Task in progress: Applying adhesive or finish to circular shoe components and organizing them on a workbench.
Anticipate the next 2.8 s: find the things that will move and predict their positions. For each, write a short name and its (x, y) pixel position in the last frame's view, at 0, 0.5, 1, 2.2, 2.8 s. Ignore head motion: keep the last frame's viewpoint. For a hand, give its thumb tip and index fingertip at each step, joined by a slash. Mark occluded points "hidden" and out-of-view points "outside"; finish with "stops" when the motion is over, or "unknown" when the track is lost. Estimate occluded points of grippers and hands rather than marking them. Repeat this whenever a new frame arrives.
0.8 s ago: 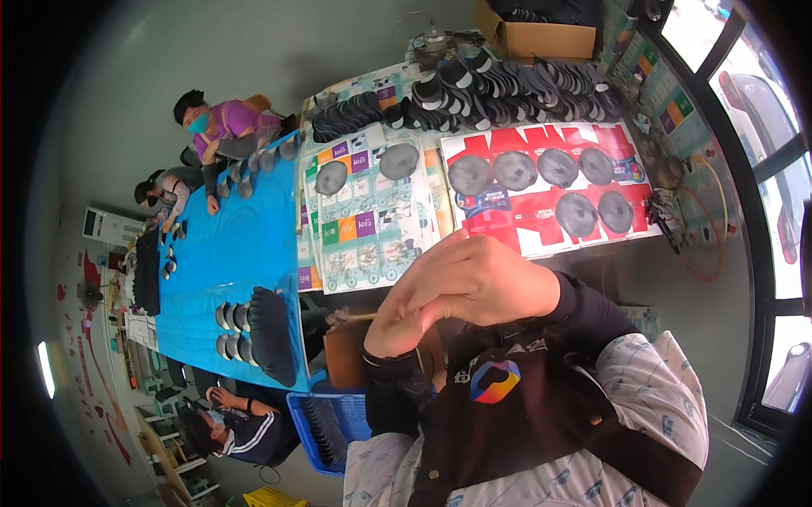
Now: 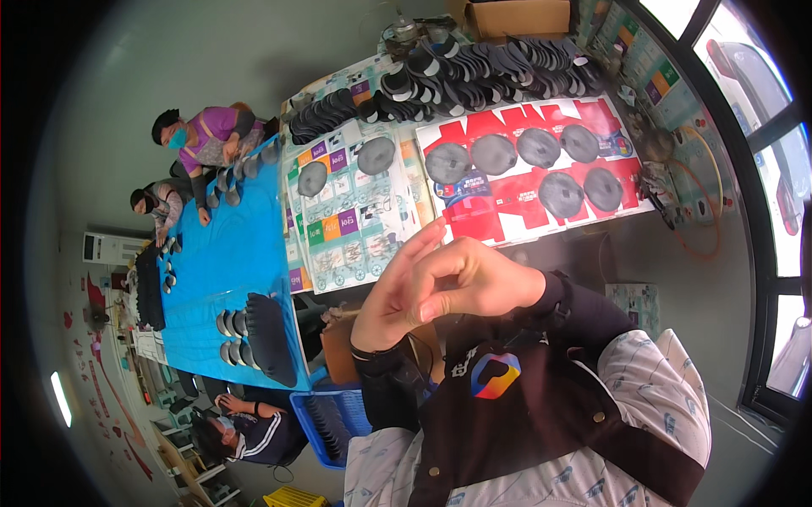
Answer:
red and white cardboard sheet with gray discs: (529, 171) (529, 171) (529, 171) (531, 155) (545, 160)
left hand: (438, 315)/(433, 228) (438, 287)/(420, 205) (443, 235)/(406, 184) (413, 180)/(409, 175) (416, 173)/(411, 177)
right hand: (422, 315)/(422, 312) (440, 287)/(435, 282) (454, 224)/(455, 224) (590, 224)/(589, 221) (585, 210)/(581, 214)

